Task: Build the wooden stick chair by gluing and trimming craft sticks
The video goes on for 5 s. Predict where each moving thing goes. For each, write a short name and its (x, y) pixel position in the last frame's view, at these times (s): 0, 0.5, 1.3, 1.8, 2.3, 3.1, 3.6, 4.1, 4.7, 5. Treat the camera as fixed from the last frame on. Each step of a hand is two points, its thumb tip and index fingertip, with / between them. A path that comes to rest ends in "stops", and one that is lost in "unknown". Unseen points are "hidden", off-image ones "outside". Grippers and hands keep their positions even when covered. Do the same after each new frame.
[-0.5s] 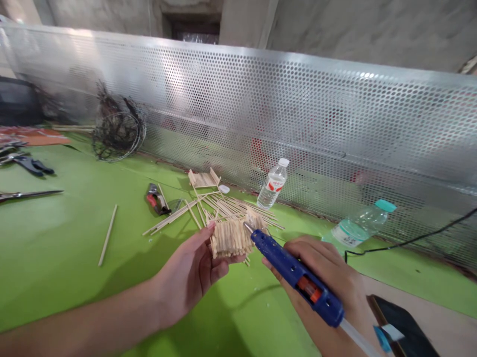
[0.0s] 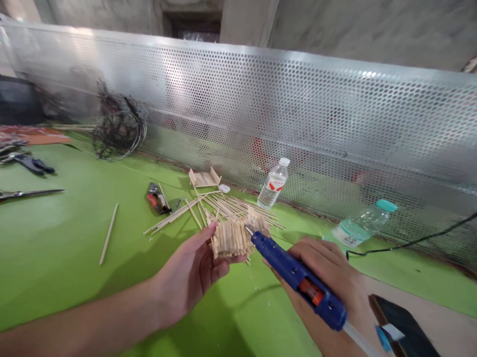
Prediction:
wooden stick chair assembly: (235, 237) (235, 237) (235, 234) (233, 230) (232, 227) (233, 225) (233, 227) (233, 228) (233, 231) (237, 235)
blue hot glue gun: (299, 279) (303, 280) (304, 282) (300, 282) (296, 282) (291, 276) (294, 277) (296, 275) (303, 271) (308, 235)
left hand: (219, 227)/(233, 229) (220, 228)/(234, 229) (218, 226)/(231, 226) (215, 222)/(229, 222) (214, 222)/(224, 219) (213, 221)/(224, 221) (215, 222)/(225, 219) (216, 221)/(229, 220) (217, 223)/(229, 223) (217, 229)/(227, 231)
right hand: (296, 270)/(290, 269) (297, 271)/(300, 277) (296, 268)/(307, 285) (295, 268)/(304, 284) (296, 275)/(304, 285) (295, 274)/(296, 280) (295, 269)/(303, 285) (294, 273)/(298, 281) (293, 267)/(294, 267) (301, 238)/(308, 243)

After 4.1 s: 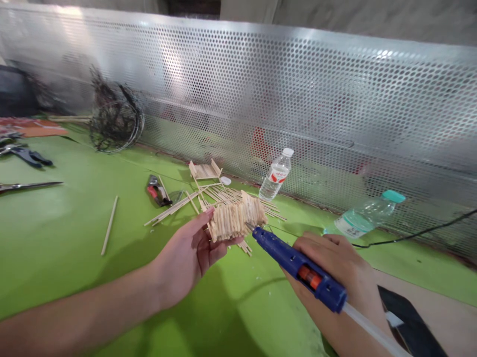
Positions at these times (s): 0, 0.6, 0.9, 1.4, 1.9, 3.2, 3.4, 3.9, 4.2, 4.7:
wooden stick chair assembly: (235, 219) (235, 222) (238, 227) (240, 232) (251, 250) (254, 262) (253, 262) (254, 265) (254, 263) (242, 234)
blue hot glue gun: (300, 267) (308, 262) (312, 226) (286, 245) (301, 259) stops
left hand: (217, 213)/(230, 211) (218, 215)/(230, 215) (219, 221)/(229, 222) (219, 225)/(228, 225) (232, 238)/(243, 242) (239, 245)/(249, 249) (240, 247)/(251, 250) (240, 248)/(249, 254) (241, 246)/(251, 253) (220, 226)/(232, 227)
right hand: (297, 264)/(302, 272) (296, 258)/(298, 258) (304, 230)/(311, 235) (299, 256)/(292, 247) (296, 232)/(289, 220) (269, 250)/(268, 256) (270, 250)/(265, 252) (266, 252)/(264, 259) (268, 250)/(262, 248) (295, 243)/(291, 229)

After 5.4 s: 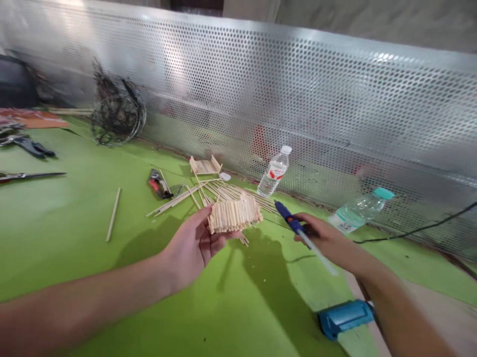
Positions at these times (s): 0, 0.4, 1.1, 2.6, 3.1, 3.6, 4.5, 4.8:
blue hot glue gun: (293, 221) (294, 219) hidden (263, 236) (262, 238) (260, 238) hidden hidden
right hand: (295, 232)/(289, 224) (292, 232)/(292, 223) (278, 242)/(283, 241) (270, 247)/(284, 252) (270, 250)/(282, 254) (269, 250)/(286, 258) (273, 241)/(276, 233) (270, 244)/(273, 239)

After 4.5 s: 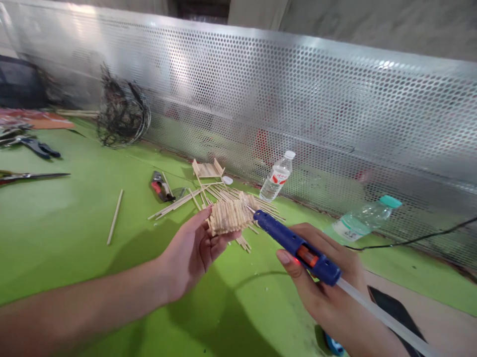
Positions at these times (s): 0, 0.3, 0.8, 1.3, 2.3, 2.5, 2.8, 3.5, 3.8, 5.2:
wooden stick chair assembly: (231, 215) (234, 218) (237, 219) (237, 218) (235, 211) (234, 210) (233, 210) (233, 210) (249, 243) (253, 258)
blue hot glue gun: (297, 247) (289, 250) (283, 254) (283, 256) (278, 259) (278, 259) (276, 259) (303, 242) (351, 228) (294, 237)
left hand: (214, 210)/(225, 212) (216, 212)/(227, 213) (221, 213)/(230, 218) (222, 213)/(228, 216) (217, 208)/(225, 211) (218, 207)/(226, 210) (216, 206)/(225, 208) (218, 206)/(224, 210) (234, 233)/(240, 238) (241, 246)/(243, 253)
right hand: (279, 249)/(281, 241) (275, 252)/(278, 247) (273, 256)/(279, 253) (273, 259)/(286, 267) (273, 263)/(287, 271) (272, 264)/(288, 273) (271, 262)/(287, 273) (285, 243)/(288, 234) (308, 225)/(316, 220) (264, 246)/(266, 247)

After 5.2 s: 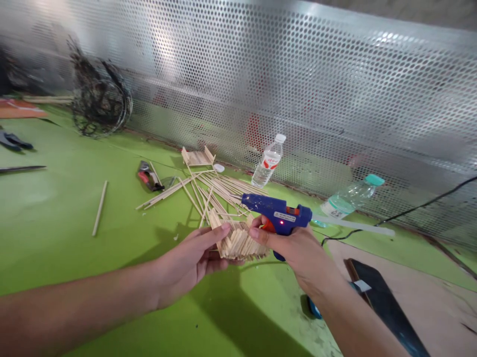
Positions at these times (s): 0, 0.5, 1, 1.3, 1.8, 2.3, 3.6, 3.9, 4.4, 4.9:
wooden stick chair assembly: (241, 240) (240, 238) (232, 220) (230, 220) (222, 202) (217, 196) (208, 177) (243, 235) (223, 270) (224, 280)
blue hot glue gun: (278, 215) (277, 215) (322, 194) (311, 197) (304, 202) (277, 218) (294, 217) stops
left hand: (230, 229)/(233, 236) (228, 226)/(236, 233) (214, 211)/(221, 215) (211, 213)/(223, 217) (200, 201)/(212, 199) (197, 197)/(209, 194) (188, 175)/(197, 173) (217, 217)/(225, 223) (207, 255)/(217, 261) (205, 266)/(215, 265)
right hand: (252, 227)/(255, 228) (252, 222)/(254, 222) (295, 192)/(297, 194) (289, 200)/(287, 205) (281, 202)/(287, 203) (279, 222)/(278, 219) (230, 223)/(232, 216) unknown

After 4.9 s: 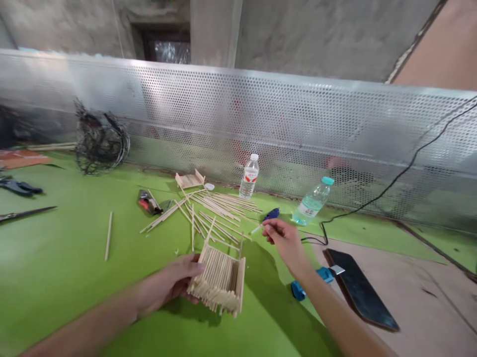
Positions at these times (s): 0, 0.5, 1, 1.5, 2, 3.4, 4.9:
wooden stick chair assembly: (219, 280) (218, 302) (216, 303) (211, 272) (207, 267) stops
thin wooden stick: hidden hidden hidden (252, 214) (247, 344) (209, 339) (207, 339)
left hand: (202, 267)/(211, 267) (193, 301)/(210, 291) (197, 307)/(210, 291) (197, 257)/(202, 257) (199, 318)/(194, 323) (210, 348)/(228, 345) (202, 349)/(224, 334)
right hand: (264, 224)/(262, 226) (235, 227)/(236, 221) (240, 232)/(240, 225) (266, 216)/(263, 216) (300, 347)/(298, 349) unknown

